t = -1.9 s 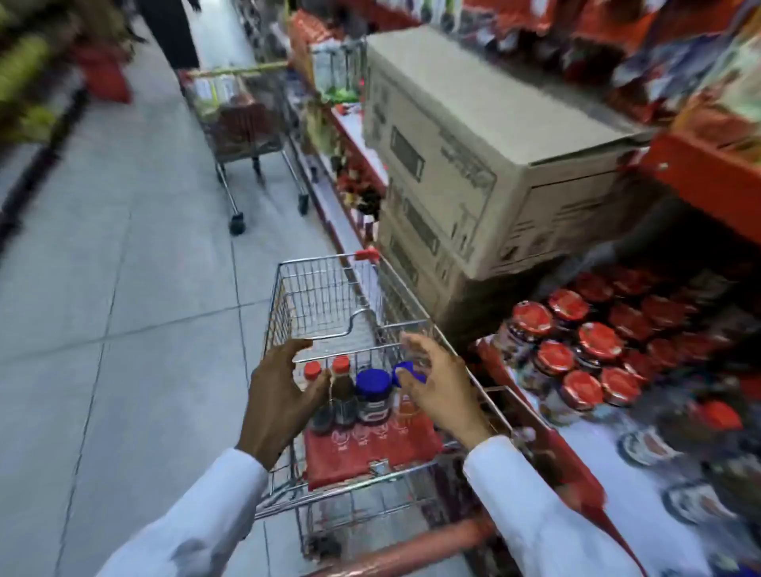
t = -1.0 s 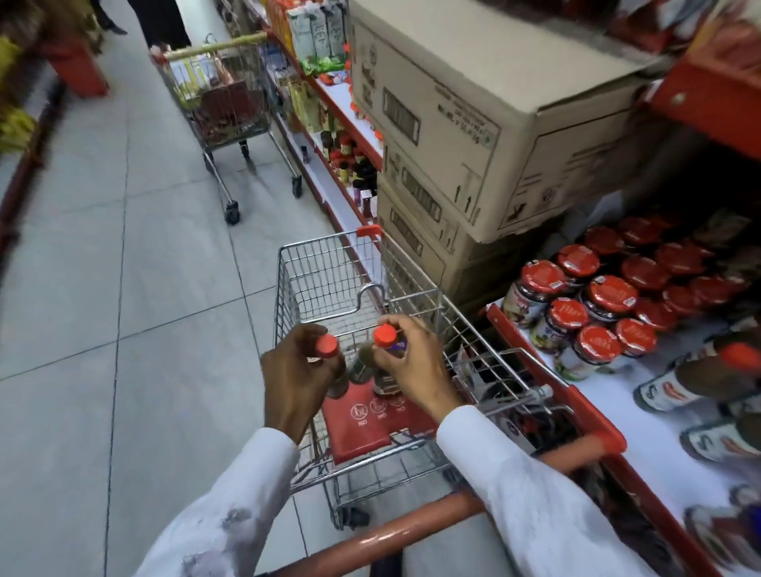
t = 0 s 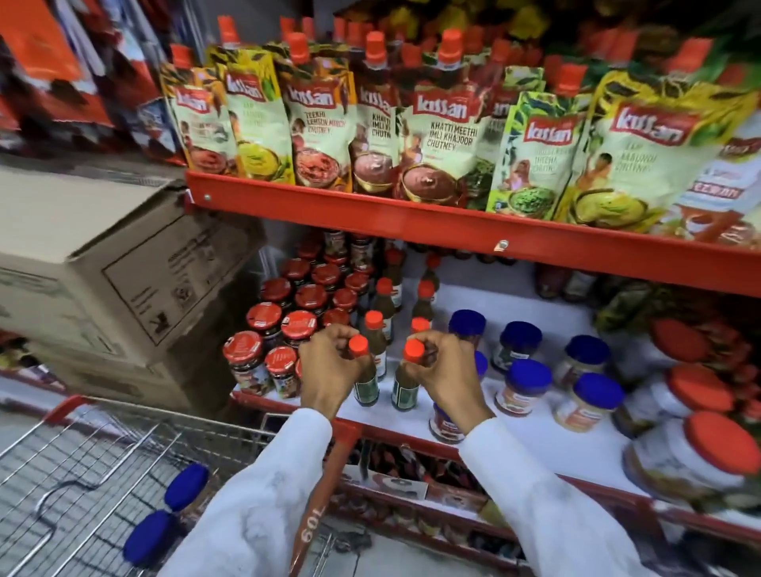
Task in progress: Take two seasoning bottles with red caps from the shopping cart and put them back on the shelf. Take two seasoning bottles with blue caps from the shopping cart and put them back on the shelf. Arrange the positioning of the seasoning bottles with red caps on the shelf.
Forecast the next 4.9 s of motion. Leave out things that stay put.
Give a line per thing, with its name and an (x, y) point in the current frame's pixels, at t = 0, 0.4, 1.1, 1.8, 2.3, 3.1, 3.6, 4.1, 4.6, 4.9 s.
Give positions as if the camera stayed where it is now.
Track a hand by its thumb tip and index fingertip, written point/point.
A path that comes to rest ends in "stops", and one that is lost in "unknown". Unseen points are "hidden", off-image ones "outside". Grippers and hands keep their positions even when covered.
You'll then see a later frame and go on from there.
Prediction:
blue-capped dark seasoning jar: (158, 541) (158, 541) (166, 541) (173, 544) (182, 474) (530, 421) stops
blue-capped light seasoning jar: (195, 494) (195, 494) (195, 494) (199, 500) (241, 432) (613, 429) (591, 434) stops
left hand: (368, 360)/(362, 342) (379, 365)/(369, 342) (168, 533)/(148, 518) (178, 541)/(148, 548) (183, 495)/(152, 469) (564, 433)/(546, 410) (566, 438)/(537, 395) (406, 379)/(401, 363) (381, 364)/(364, 343) (368, 370)/(361, 331)
right hand: (411, 371)/(407, 357) (408, 374)/(407, 352) (250, 455)/(240, 427) (190, 522)/(193, 479) (230, 459)/(237, 406) (608, 437)/(641, 412) (599, 447)/(619, 413) (487, 390)/(489, 357) (396, 365)/(411, 352) (410, 375)/(421, 343)

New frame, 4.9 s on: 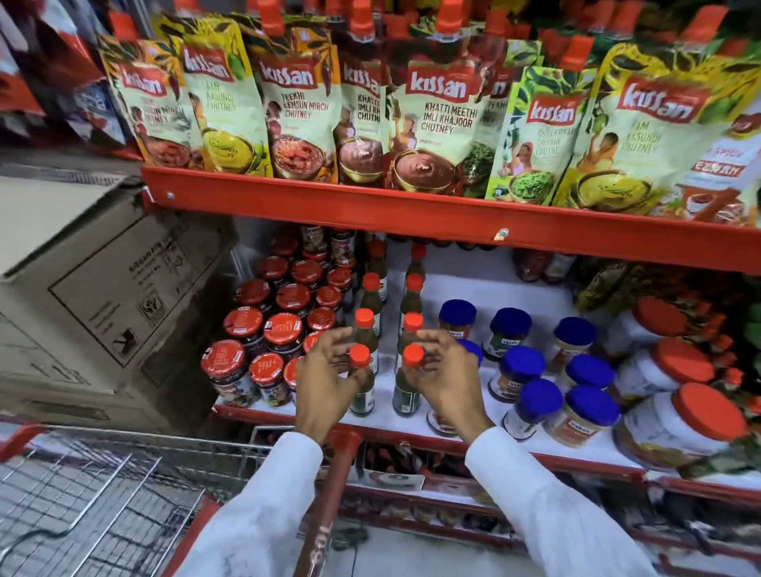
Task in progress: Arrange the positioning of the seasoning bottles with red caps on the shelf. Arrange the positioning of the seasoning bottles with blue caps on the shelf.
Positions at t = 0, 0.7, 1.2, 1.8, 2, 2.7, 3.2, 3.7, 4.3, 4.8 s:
blue-capped light seasoning jar: (581, 416) (581, 416) (581, 416) (581, 416) (581, 416) (581, 416) (581, 416) (590, 421) (637, 422) (637, 422)
left hand: (364, 373)/(352, 332) (379, 371)/(353, 343) (378, 373)/(365, 356) (376, 372)/(366, 361) (375, 372)/(365, 360) (375, 376)/(365, 362) (415, 381)/(431, 358) (550, 428)/(531, 409) (510, 423)/(528, 401) (564, 411)/(566, 381)
right hand: (407, 373)/(416, 339) (401, 371)/(424, 342) (405, 381)/(420, 342) (395, 375)/(405, 364) (395, 379)/(405, 364) (397, 384)/(407, 363) (542, 410)/(538, 374) (576, 406)/(549, 385) (558, 425)/(548, 404) (631, 425)/(628, 390)

